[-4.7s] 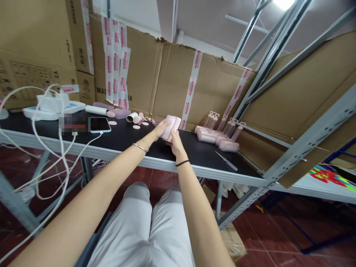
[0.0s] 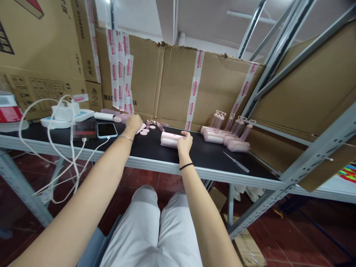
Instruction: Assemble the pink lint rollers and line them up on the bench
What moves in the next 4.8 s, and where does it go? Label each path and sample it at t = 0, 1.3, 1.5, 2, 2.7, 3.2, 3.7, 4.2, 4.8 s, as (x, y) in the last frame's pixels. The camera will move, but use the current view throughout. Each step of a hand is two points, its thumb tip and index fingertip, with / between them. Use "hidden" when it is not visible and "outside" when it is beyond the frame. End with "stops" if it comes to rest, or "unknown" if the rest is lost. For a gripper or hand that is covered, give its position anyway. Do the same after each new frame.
pink covered lint roller head: (171, 140) (172, 140) (171, 139) (174, 140) (175, 143) (175, 143) (175, 144) (192, 140) (213, 139)
pink handle with heart loop: (160, 125) (160, 125) (175, 112) (190, 125) (184, 123) (185, 123) (181, 123) (201, 122) (222, 125)
left hand: (142, 120)/(140, 120) (154, 118)/(152, 120) (169, 117)/(169, 113) (173, 142)/(172, 135) (175, 144)/(174, 137) (176, 144)/(174, 137) (176, 144)/(175, 136) (174, 136)/(171, 126) (165, 136)/(165, 132)
right hand: (182, 142)/(181, 133) (188, 135)/(187, 132) (186, 125)/(188, 125) (188, 125)/(191, 122) (179, 117)/(183, 120) (180, 119)/(184, 120) (175, 122)/(178, 124) (192, 131)/(196, 130) (216, 138)/(220, 135)

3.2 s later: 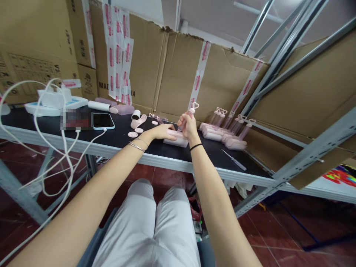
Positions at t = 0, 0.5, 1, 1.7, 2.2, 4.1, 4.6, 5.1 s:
pink covered lint roller head: (176, 139) (176, 139) (192, 137) (212, 136) (217, 138) stops
pink handle with heart loop: (186, 119) (182, 118) (201, 119) (221, 123) (225, 123) stops
white adhesive roll: (136, 115) (136, 115) (136, 115) (136, 115) (136, 115) (171, 117) (158, 132) (171, 124)
pink round end cap: (139, 131) (139, 131) (139, 131) (139, 131) hidden hidden hidden (159, 118)
left hand: (176, 140)/(174, 132) (176, 140)/(175, 132) (175, 131)/(172, 121) (165, 130)/(164, 127) unknown
right hand: (182, 114)/(187, 115) (177, 116)/(180, 118) (192, 127)/(197, 126) (215, 136)/(219, 133) (193, 123)/(199, 117) (179, 123)/(179, 123) (162, 138)/(165, 124) (171, 133)/(172, 122)

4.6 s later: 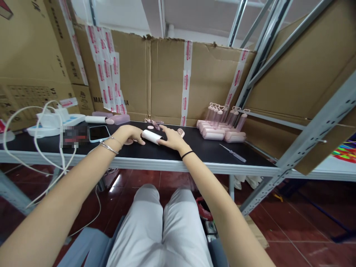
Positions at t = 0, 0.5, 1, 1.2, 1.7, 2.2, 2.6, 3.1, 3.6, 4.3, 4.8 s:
white adhesive roll: (151, 136) (163, 127) (164, 130) (165, 122) (189, 119) (172, 125) (176, 123) (181, 122) (177, 125) (166, 122) (168, 130)
pink roller frame: (180, 133) (180, 133) (180, 133) (180, 133) (180, 133) (180, 133) (180, 133) (180, 133) (178, 136) (176, 138) (175, 139)
pink round end cap: (131, 141) (131, 141) (136, 140) (138, 140) (143, 140) (157, 129) (167, 126) (170, 124) hidden hidden hidden
left hand: (145, 142)/(143, 137) (154, 120)/(155, 124) (159, 122)/(162, 122) (148, 141)/(144, 134) (146, 143)/(145, 138) (163, 133)/(162, 127) (163, 119)/(172, 121) (165, 114)/(174, 119) (181, 137)/(178, 115) (175, 129)/(165, 112) (176, 145)/(172, 120)
right hand: (158, 141)/(159, 127) (165, 135)/(165, 124) (165, 137)/(164, 126) (167, 130)/(170, 118) (186, 119)/(189, 120) (165, 132)/(170, 125) (168, 129)/(171, 125) (174, 125)/(178, 121) (177, 124)/(174, 125) (178, 132)/(183, 131) (178, 136)/(180, 133)

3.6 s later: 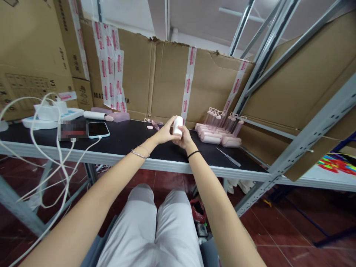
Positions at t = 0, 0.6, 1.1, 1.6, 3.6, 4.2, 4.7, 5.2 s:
white adhesive roll: (177, 127) (167, 123) (168, 131) (173, 131) (156, 117) (157, 117) (159, 119) (172, 128)
pink roller frame: (178, 138) (176, 140) (175, 140) (178, 130) (160, 119) (159, 119) (162, 121) (177, 126)
left hand: (180, 139)/(178, 117) (174, 131)/(166, 114) (174, 146)/(172, 122) (176, 142)/(172, 124) (158, 112)/(160, 119) (160, 111)/(161, 119) (160, 113)/(165, 120) unknown
right hand: (177, 126)/(174, 127) (177, 134)/(181, 133) (177, 138)/(179, 135) (176, 133)/(176, 132) (159, 129)/(159, 126) (158, 130)/(160, 126) (160, 129)/(161, 127) (171, 126)/(174, 129)

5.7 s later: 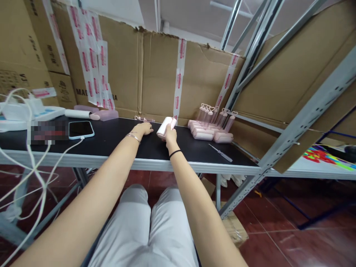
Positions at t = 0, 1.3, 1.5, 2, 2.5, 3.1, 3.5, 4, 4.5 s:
white adhesive roll: (164, 127) (153, 134) (155, 130) (152, 123) (152, 125) (153, 124) (163, 129) stops
pink roller frame: (172, 125) (155, 139) (159, 133) (157, 125) (158, 125) (159, 124) (170, 129) stops
pink handle with heart loop: hidden (175, 128) (177, 129) (174, 127) (174, 126) (175, 125) (181, 130) (183, 135) (182, 135)
left hand: (153, 130)/(153, 129) (158, 133)/(153, 130) (158, 127)/(155, 126) (158, 117)/(157, 120) (159, 117)/(157, 119) (161, 116)/(158, 115) unknown
right hand: (168, 124)/(167, 128) (169, 123)/(173, 126) (172, 122)/(175, 127) (170, 121)/(173, 125) (169, 121)/(172, 124) (168, 121)/(172, 124) (180, 126)/(178, 128) (182, 131)/(179, 133) (180, 130)/(177, 133)

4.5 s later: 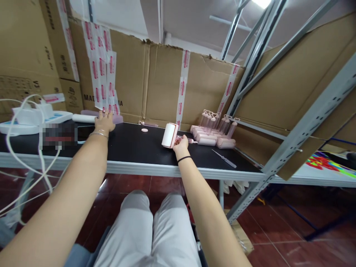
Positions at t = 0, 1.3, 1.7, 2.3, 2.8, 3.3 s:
white adhesive roll: (169, 135) (169, 128) (169, 130) (165, 130) (198, 134) (228, 149)
pink roller frame: (175, 136) (175, 131) (175, 131) (171, 131) (202, 130) (230, 144)
pink handle with heart loop: (186, 140) (186, 138) (187, 136) (183, 133) (219, 119) (241, 136)
translucent pink roller cover: (116, 119) hidden (163, 129) (164, 130) (196, 134) (226, 149)
right hand: (184, 136)/(181, 138) (184, 132)/(181, 134) (185, 131)/(183, 133) (181, 127)/(178, 131) (209, 121)/(210, 123) (236, 139)/(238, 136)

